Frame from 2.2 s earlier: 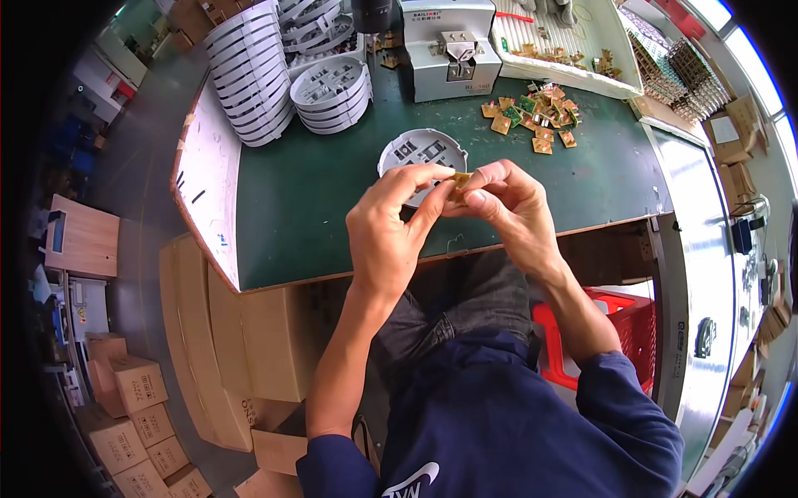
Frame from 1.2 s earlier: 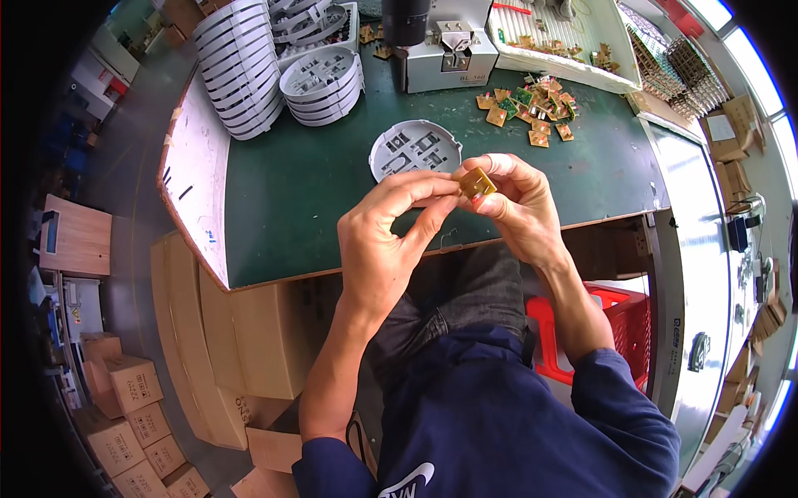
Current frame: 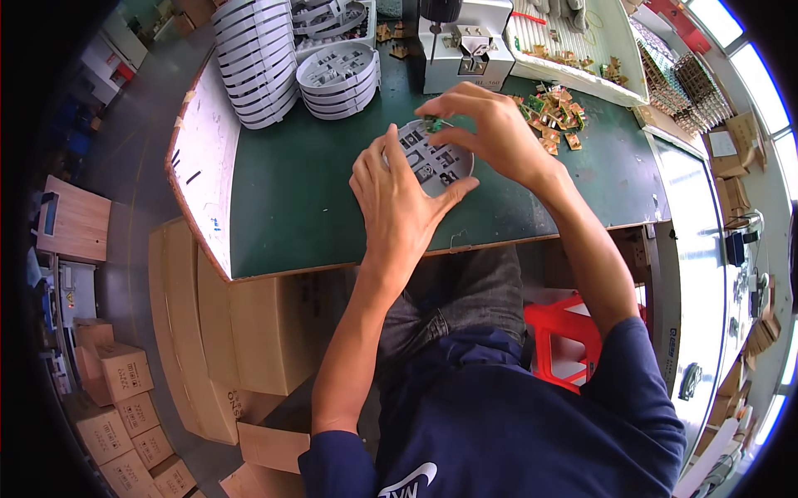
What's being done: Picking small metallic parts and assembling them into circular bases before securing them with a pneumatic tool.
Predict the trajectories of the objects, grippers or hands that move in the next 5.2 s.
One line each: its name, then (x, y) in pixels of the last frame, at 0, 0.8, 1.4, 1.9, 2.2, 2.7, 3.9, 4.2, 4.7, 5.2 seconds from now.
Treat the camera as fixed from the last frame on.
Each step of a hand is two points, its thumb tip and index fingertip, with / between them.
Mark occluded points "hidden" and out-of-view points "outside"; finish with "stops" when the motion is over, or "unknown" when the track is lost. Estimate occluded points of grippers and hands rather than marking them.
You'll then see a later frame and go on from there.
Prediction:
small green and gold circuit board: (433, 124) (414, 134) (421, 138) (421, 138) (421, 138) (421, 138) (421, 138) (421, 138) hidden hidden
round grey plastic base: (433, 157) (428, 162) (428, 161) (435, 162) (437, 162) (437, 160) (435, 160) (449, 159) (707, 193) (701, 315)
black powered screwdriver: (440, 9) (440, 9) outside outside outside (470, 39) (430, 28) outside (381, 7) (381, 7)
left hand: (465, 185)/(396, 131) (451, 194)/(403, 127) (460, 195)/(402, 142) (455, 200)/(403, 144) (457, 202)/(406, 144) (460, 201)/(407, 141) (456, 199)/(407, 142) (460, 199)/(412, 129) (356, 83)/(328, 54) (356, 81)/(337, 32)
right hand: (440, 137)/(423, 108) (429, 143)/(404, 124) (445, 115)/(428, 91) outside outside outside (369, 7)/(392, 19) (411, 43)/(432, 14) (701, 203)/(705, 178) (590, 148)/(595, 136)

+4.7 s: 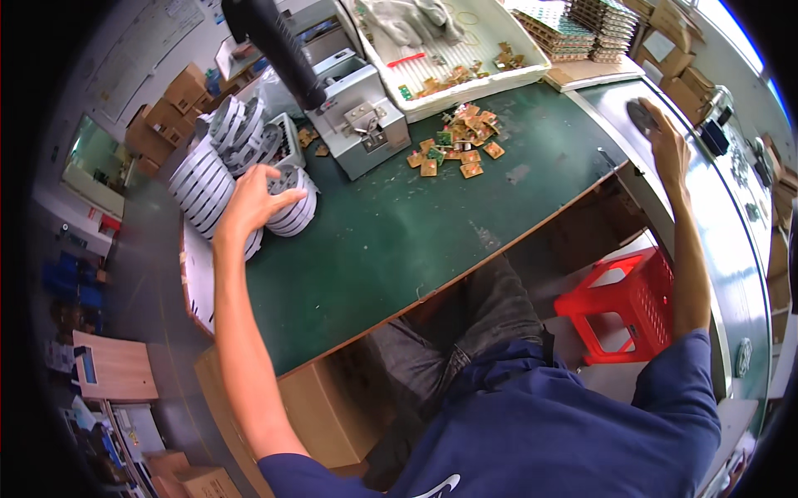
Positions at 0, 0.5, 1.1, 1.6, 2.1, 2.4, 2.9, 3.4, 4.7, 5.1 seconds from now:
round grey plastic base: (641, 117) (667, 286) stops
round grey plastic base: (286, 186) (277, 183) (330, 278) (327, 284) (325, 283) (296, 355) hidden hidden hidden hidden
small green and gold circuit board: hidden hidden hidden (491, 147) (508, 154) (513, 148) (520, 140) (493, 166) (500, 166) (439, 186)
round grey plastic base: hidden hidden (285, 197) (285, 197) (285, 197) (285, 197) (285, 197) (287, 194) (302, 276) (378, 242)
left hand: (301, 194)/(272, 177) (297, 197)/(266, 163) (295, 298)/(326, 233) (270, 299)/(325, 238) (270, 299)/(329, 237) (266, 387)/(283, 313) outside (297, 200)/(269, 185) (250, 302)/(291, 241) (403, 257)/(357, 218)
right hand: (651, 125)/(642, 99) (518, 144)/(520, 128) (501, 153)/(493, 135) (500, 155)/(489, 141) (512, 157)/(498, 144) (509, 147)/(499, 131) (530, 135)/(520, 126) (507, 168)/(499, 157) (509, 171)/(497, 153) (450, 197)/(436, 177)

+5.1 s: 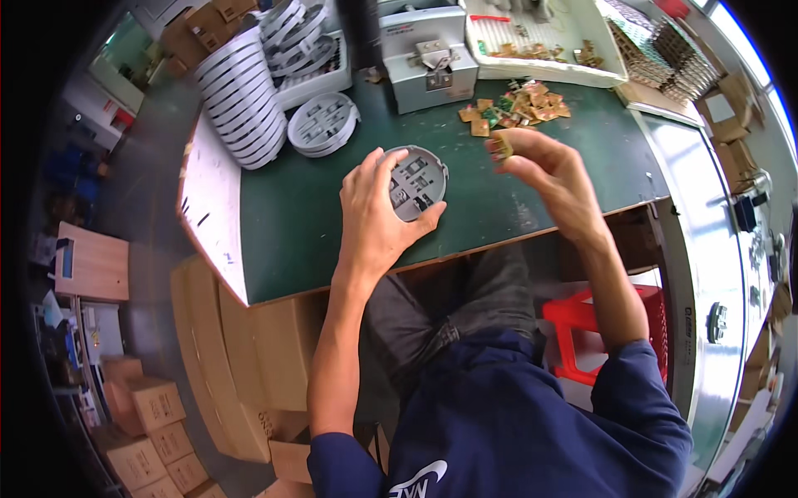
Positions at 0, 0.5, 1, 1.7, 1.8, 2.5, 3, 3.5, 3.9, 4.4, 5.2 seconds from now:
black powered screwdriver: (360, 31) (360, 31) (360, 31) (360, 31) (360, 31) (391, 12) (447, 12) (432, 58) (419, 71) (408, 79) (412, 38)
small green and gold circuit board: (500, 147) (467, 180) (427, 142) (403, 156) stops
left hand: (433, 208)/(398, 152) (442, 193)/(441, 176) (454, 213)/(377, 157) (443, 212)/(388, 157) (443, 212)/(393, 161) (452, 212)/(399, 161) stops
right hand: (507, 162)/(496, 138) (470, 197)/(452, 168) (444, 150)/(429, 126) (419, 162)/(404, 147) (418, 163)/(406, 150) outside outside (374, 17)/outside (360, 41)/(367, 27) (336, 91)/(353, 74) (368, 71)/(379, 32)

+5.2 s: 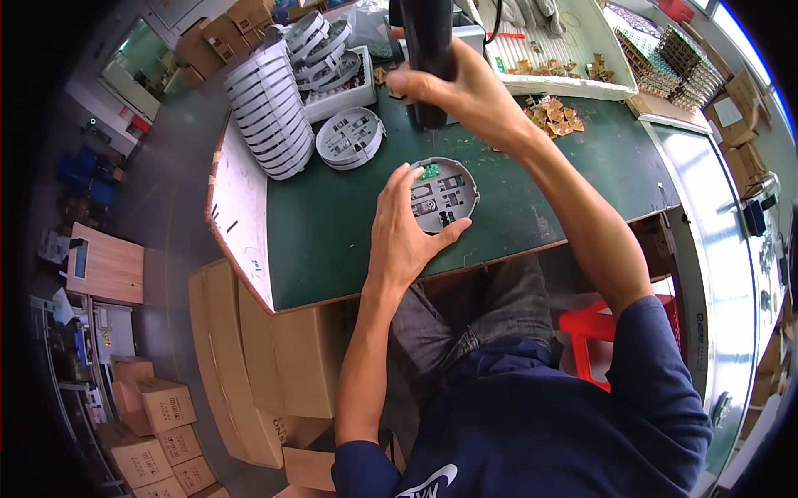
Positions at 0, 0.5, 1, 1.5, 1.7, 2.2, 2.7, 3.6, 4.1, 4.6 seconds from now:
black powered screwdriver: (429, 56) (378, 63) stops
round grey plastic base: (440, 195) (691, 155) (711, 319) stops
round grey plastic base: (348, 134) (354, 132) (345, 130) (356, 224) (362, 223) (351, 249) outside hidden hidden hidden
small green and gold circuit board: hidden hidden hidden (549, 155) (550, 160) (543, 159) (573, 152) (560, 167) (563, 162) (561, 159)
round grey plastic base: hidden hidden hidden (351, 137) (351, 137) (351, 137) (351, 137) (362, 134) (329, 214) (358, 216)
left hand: (465, 220)/(416, 168) (370, 156)/(344, 108) (362, 150)/(334, 109) (293, 211)/(370, 183) (299, 213)/(372, 180) (282, 252)/(355, 209) outside (387, 154)/(348, 128) (270, 210)/(335, 173) (308, 213)/(368, 176)
right hand: (394, 91)/(401, 51) (688, 160)/(691, 136) (600, 164)/(592, 145) (554, 164)/(548, 149) (555, 168)/(552, 156) (556, 177)/(543, 151) (578, 155)/(571, 138) (565, 177)/(566, 156) (567, 173)/(557, 150) (567, 170)/(560, 144)

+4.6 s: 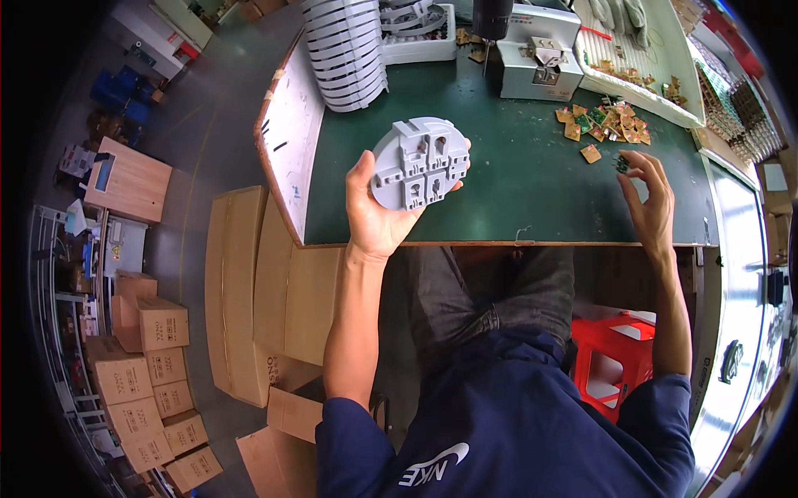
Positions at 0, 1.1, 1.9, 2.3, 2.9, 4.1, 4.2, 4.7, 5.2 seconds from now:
small green and gold circuit board: (622, 164) (558, 166) (544, 175) (541, 177) (546, 172) (489, 143) stops
round grey plastic base: (419, 163) (501, 165) stops
left hand: (369, 147)/(435, 127) (535, 189)/(531, 175) (523, 195)/(521, 179) (521, 194)/(519, 182) (473, 171)/(476, 164) (519, 207)/(477, 135) (518, 207)/(478, 139) (521, 208)/(474, 144) unknown
right hand: (625, 176)/(625, 149) (545, 188)/(540, 152) (536, 192)/(535, 156) (530, 195)/(530, 164) (536, 193)/(529, 158) (507, 157)/(488, 133) (515, 160)/(494, 133) (526, 165)/(504, 144) (529, 167)/(505, 146)

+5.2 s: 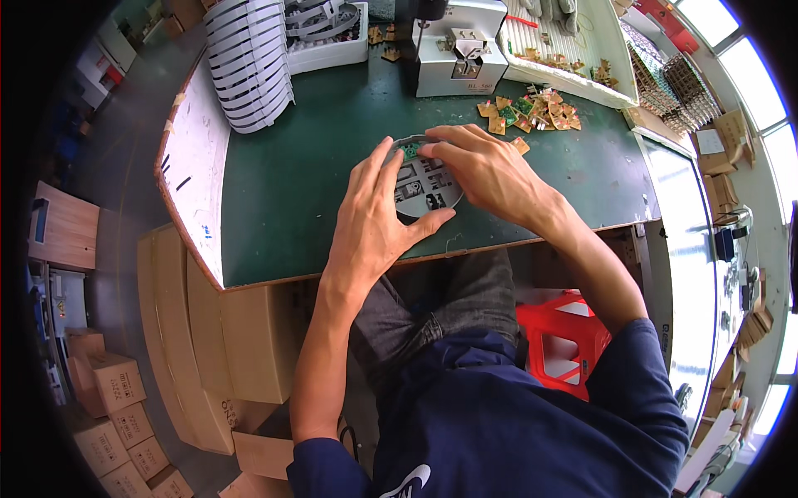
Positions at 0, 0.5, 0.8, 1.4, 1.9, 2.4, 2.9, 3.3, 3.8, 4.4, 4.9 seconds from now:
black powered screwdriver: (430, 9) (430, 9) (487, 8) (492, 35) (440, 61) (435, 69) (418, 65) (445, 21) outside stops
round grey plastic base: (427, 176) (430, 175) (427, 176) (432, 173) (430, 173) (431, 176) (426, 172) (418, 180) (664, 164) (707, 269) (707, 269)
right hand: (455, 169)/(428, 149) outside outside outside (403, 18)/outside (392, 28)/(391, 5) (367, 42)/(386, 40) (407, 67)/(417, 23) (657, 186)/(668, 161) (662, 191)/(666, 171) (504, 152)/(518, 131)

